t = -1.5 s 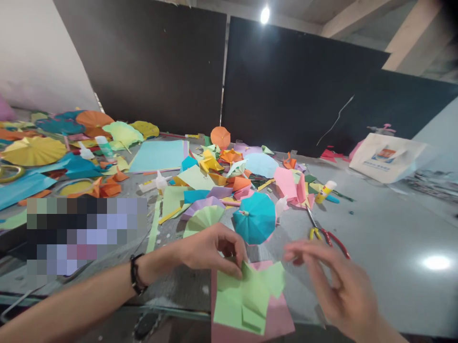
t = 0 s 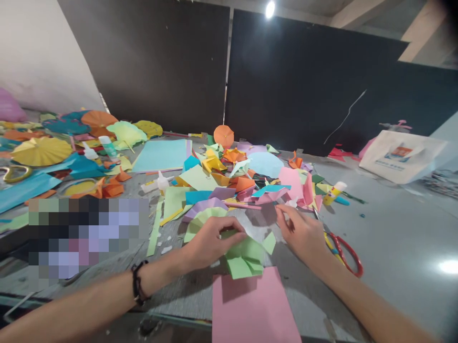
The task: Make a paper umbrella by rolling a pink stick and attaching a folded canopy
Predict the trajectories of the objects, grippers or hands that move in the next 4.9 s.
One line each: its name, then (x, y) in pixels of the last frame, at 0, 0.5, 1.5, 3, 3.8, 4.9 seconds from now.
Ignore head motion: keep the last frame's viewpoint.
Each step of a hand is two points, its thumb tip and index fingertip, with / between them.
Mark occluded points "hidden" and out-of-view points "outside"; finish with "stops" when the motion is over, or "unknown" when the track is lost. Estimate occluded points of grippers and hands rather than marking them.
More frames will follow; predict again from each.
light green folded paper: (245, 257) (245, 250) (247, 251) (241, 239) (242, 249) (241, 289)
left hand: (248, 235)/(245, 239) (246, 234)/(241, 236) (246, 231)/(244, 229) (238, 228)/(242, 223) (229, 241)/(249, 233) (254, 250)/(253, 247)
right hand: (281, 213)/(277, 211) (262, 242)/(253, 239) (253, 252)/(254, 233) (276, 230)/(270, 231) (264, 240)/(264, 241) (270, 251)/(262, 255)

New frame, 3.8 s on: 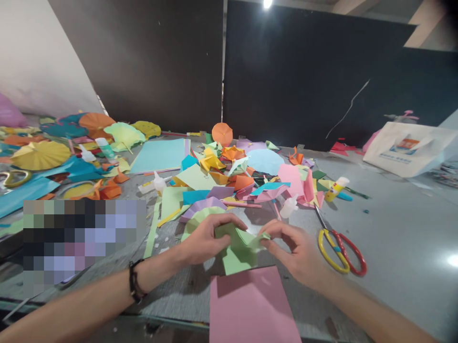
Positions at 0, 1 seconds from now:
light green folded paper: (240, 250) (237, 292)
left hand: (227, 241)/(247, 232) (250, 251)/(250, 248)
right hand: (262, 240)/(262, 241) (267, 252)/(259, 256)

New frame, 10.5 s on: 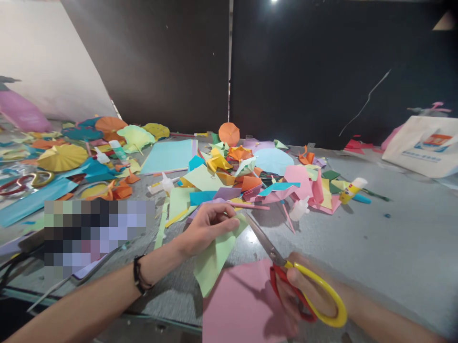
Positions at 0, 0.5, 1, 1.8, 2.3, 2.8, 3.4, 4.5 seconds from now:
light green folded paper: (216, 255) (218, 254) (223, 260) (230, 278) (225, 279) (231, 268) (255, 263) (256, 259)
red and yellow handled scissors: hidden (344, 252) (366, 264) (380, 322) stops
light green paper offcut: hidden hidden hidden hidden (282, 260) (349, 161) (292, 180) (292, 180)
left hand: (245, 221)/(231, 227) (242, 215)/(232, 226) (243, 215)/(238, 227) (251, 232)/(246, 247) (253, 241)/(248, 252) (249, 228)/(244, 240) (253, 242)/(257, 229) (242, 225)/(244, 222)

